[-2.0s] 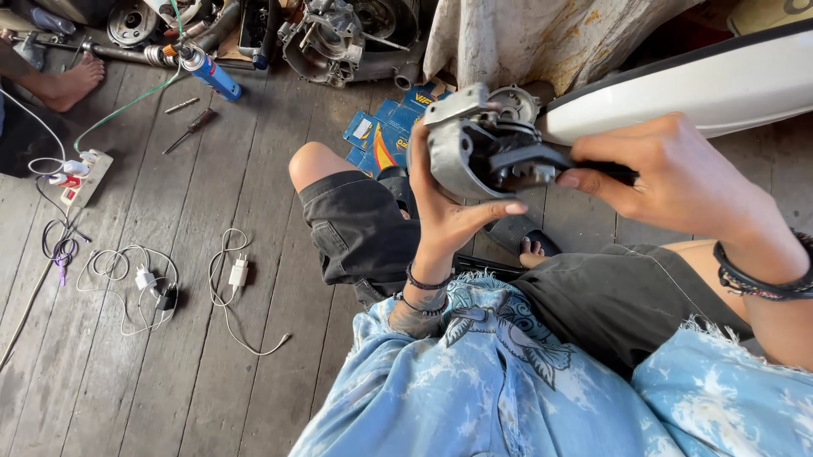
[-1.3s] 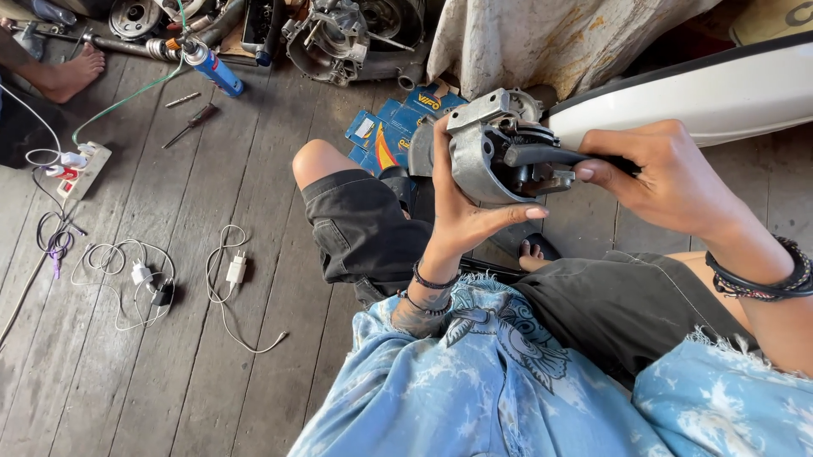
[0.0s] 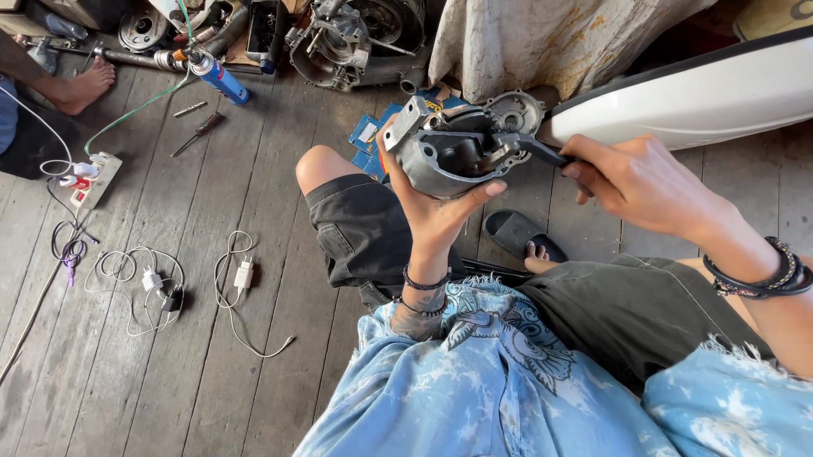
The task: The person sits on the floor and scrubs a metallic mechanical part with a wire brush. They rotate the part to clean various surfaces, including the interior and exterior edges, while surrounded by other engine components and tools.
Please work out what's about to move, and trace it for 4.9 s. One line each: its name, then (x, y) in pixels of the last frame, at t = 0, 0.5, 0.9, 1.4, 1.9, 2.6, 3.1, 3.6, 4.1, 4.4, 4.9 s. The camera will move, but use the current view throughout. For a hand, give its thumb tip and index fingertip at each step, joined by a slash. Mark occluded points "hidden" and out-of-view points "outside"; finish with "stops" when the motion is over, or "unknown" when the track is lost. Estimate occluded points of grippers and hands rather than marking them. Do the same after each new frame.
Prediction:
gray metal gear selector housing: (447, 150) (472, 149) (481, 146) (512, 162) (476, 156) (517, 183) (489, 172) (483, 173) (452, 154) (458, 160) (468, 168)
black-handled wire brush: (561, 160) (557, 169) (563, 168) (575, 164) (580, 171) (596, 193) (590, 187) (598, 190) (553, 210) (576, 210) (585, 186)
left hand: (497, 182)/(390, 120) (515, 193)/(468, 117) (518, 190)/(463, 110) (539, 214)/(485, 119) (517, 201)/(458, 110) (544, 244)/(509, 135) (523, 232)/(475, 129) (513, 236)/(463, 130) (451, 207)/(454, 118) (474, 214)/(475, 129) (493, 227)/(475, 130)
right hand: (570, 169)/(573, 171) (566, 180)/(565, 177) (575, 180)/(583, 189) (589, 169)/(582, 181) (588, 186)/(602, 206) (612, 203)/(622, 234) (604, 190)/(613, 219) (607, 197)/(626, 223) (566, 212)/(572, 217) (594, 209)/(608, 222) (605, 191)/(624, 208)

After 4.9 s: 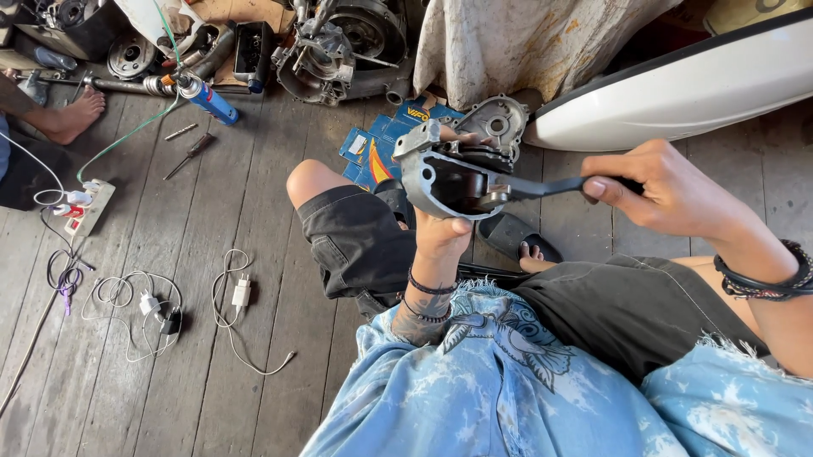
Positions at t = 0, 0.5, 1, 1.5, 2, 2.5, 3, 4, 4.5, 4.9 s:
gray metal gear selector housing: (451, 173) (452, 176) (454, 175) (449, 175) (446, 166) (445, 192) (455, 185) (465, 192) (471, 170) (477, 166)
black-handled wire brush: (568, 184) (566, 184) (569, 175) (574, 191) (606, 176) (593, 225) (531, 251) (556, 247) (541, 230) (581, 230)
left hand: (478, 229)/(456, 135) (469, 229)/(459, 141) (468, 231)/(463, 139) (456, 230)/(453, 144) (432, 214)/(425, 124) (454, 260)/(438, 149) (475, 265)/(438, 142) (506, 260)/(444, 151) (501, 233)/(439, 140) (494, 215)/(433, 142)
right hand: (586, 187)/(607, 202) (585, 187)/(605, 203) (590, 180)/(594, 190) (594, 196)/(612, 204) (632, 185)/(636, 182) (605, 233)/(587, 223) (537, 260)/(535, 251) (562, 257)/(558, 245) (549, 243)/(550, 239) (585, 249)/(572, 240)

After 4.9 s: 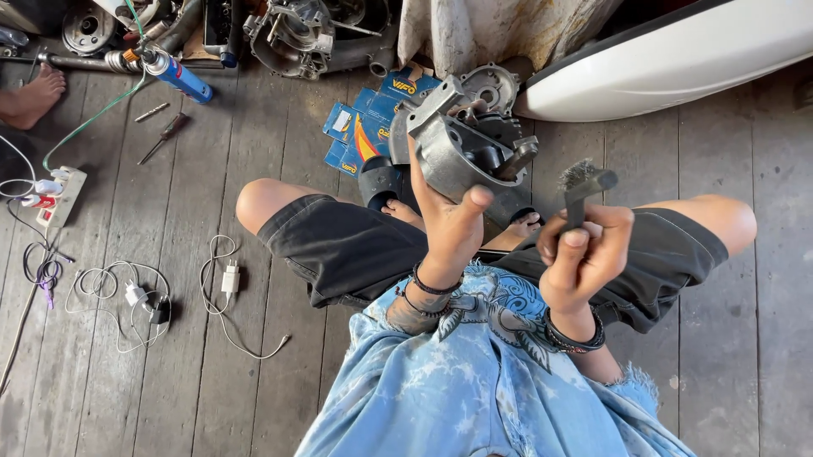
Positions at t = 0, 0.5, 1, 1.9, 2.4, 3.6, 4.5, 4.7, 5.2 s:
gray metal gear selector housing: (466, 145) (459, 159) (454, 168) (464, 169) (464, 169) (479, 150) (501, 153) (505, 152) (507, 156)
black-handled wire brush: (575, 209) (533, 204) (529, 210) (545, 200) (535, 212) (537, 217) (572, 204) (583, 204) (583, 206)
left hand: (485, 197)/(419, 119) (501, 208)/(399, 145) (495, 207)/(395, 168) (514, 208)/(415, 152) (512, 210)/(416, 148) (451, 181)/(459, 130) (470, 147)/(497, 127) (476, 148)/(498, 132) (477, 150)/(496, 133)
right hand: (580, 230)/(566, 220) (543, 225)/(530, 216) (540, 231)/(523, 222) (559, 222)/(540, 216) (548, 235)/(528, 228) (549, 237)/(529, 233) (574, 208)/(574, 201) (581, 206)/(582, 204) (582, 207)/(583, 202)

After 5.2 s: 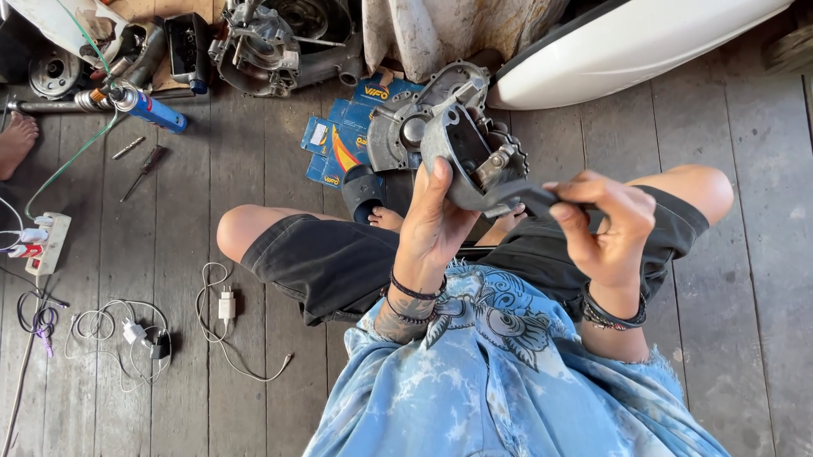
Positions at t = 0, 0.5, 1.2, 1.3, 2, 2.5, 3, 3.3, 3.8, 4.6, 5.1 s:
gray metal gear selector housing: (470, 155) (467, 152) (453, 147) (448, 150) (447, 179) (442, 180) (438, 187) (456, 183) (484, 194) (506, 191) (506, 200)
black-handled wire brush: (549, 198) (556, 197) (550, 203) (557, 198) (547, 217) (537, 222) (538, 223) (546, 220) (559, 210) (664, 196) (628, 206)
left hand: (438, 153)/(457, 133) (442, 153)/(457, 131) (453, 172)/(440, 121) (464, 193)/(407, 131) (499, 232)/(412, 148) (489, 238)/(402, 151) (488, 245)/(400, 156) (497, 239)/(422, 150) (532, 223)/(481, 173) (496, 229)/(517, 223) (513, 239)/(523, 239)
right hand: (547, 199)/(549, 194) (552, 194)/(552, 189) (547, 201)/(549, 198) (557, 195)/(557, 193) (550, 218)/(542, 212) (539, 224)/(532, 217) (541, 222)/(532, 217) (550, 219)/(541, 214) (554, 212)/(554, 209) (673, 204)/(667, 199) (606, 202)/(627, 199)

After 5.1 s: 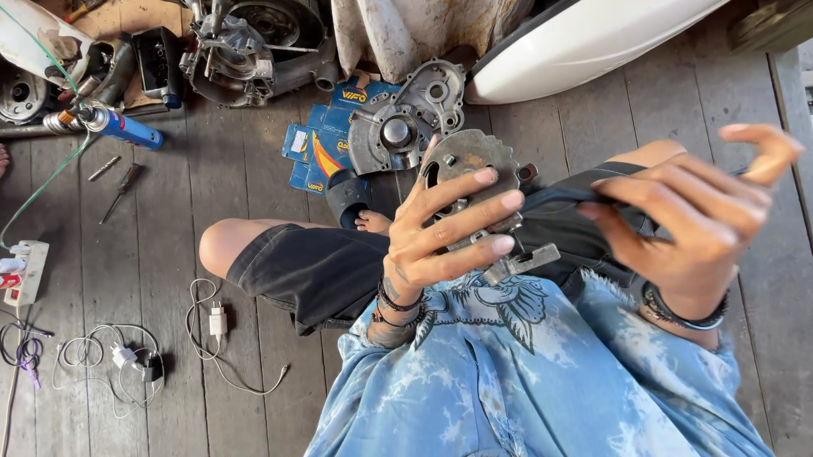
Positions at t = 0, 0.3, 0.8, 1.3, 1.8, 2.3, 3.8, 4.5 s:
black-handled wire brush: (603, 197) (624, 202) (632, 203) (611, 200) (620, 200) (594, 203) (625, 194) (611, 208)
left hand: (492, 239)/(501, 238) (499, 240)/(508, 239) (506, 241)/(520, 243) (499, 244)/(511, 237) (506, 243)/(516, 240) (500, 240)/(508, 233) (501, 240)/(506, 236) (496, 238)/(503, 238)
right hand: (581, 194)/(602, 190) (599, 197)/(616, 189) (614, 207)/(639, 183) (594, 204)/(614, 189) (602, 208)/(622, 188) (553, 214)/(584, 200) (580, 197)/(620, 192) (564, 209)/(608, 206)

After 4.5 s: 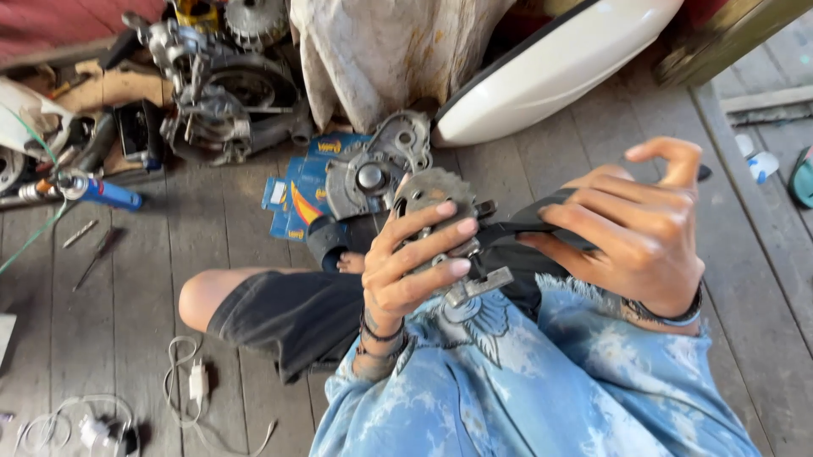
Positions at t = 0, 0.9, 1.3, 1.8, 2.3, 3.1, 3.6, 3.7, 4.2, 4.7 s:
gray metal gear selector housing: (443, 231) (438, 238) (425, 244) (418, 221) (428, 220) (415, 240) (416, 235) (429, 237) (433, 245) (448, 260)
black-handled wire brush: (553, 226) (576, 177) (570, 162) (563, 197) (525, 222) (531, 236) (519, 229) (533, 230) (543, 228) (556, 174)
left hand: (457, 261)/(460, 259) (452, 274)/(456, 270) (439, 274)/(425, 268) (452, 257)/(404, 229) (445, 265)/(426, 228) (452, 291)/(398, 238) (452, 281)/(406, 236) (457, 278)/(420, 237) (448, 292)/(428, 240) (444, 299)/(447, 266)
right hand: (513, 230)/(551, 224) (583, 180)/(606, 168) (558, 163)/(593, 155) (555, 214)/(561, 177) (499, 234)/(543, 217) (528, 266)/(560, 228) (521, 250)/(563, 223) (533, 245)/(575, 227) (542, 237)/(567, 212) (572, 205)/(592, 162)

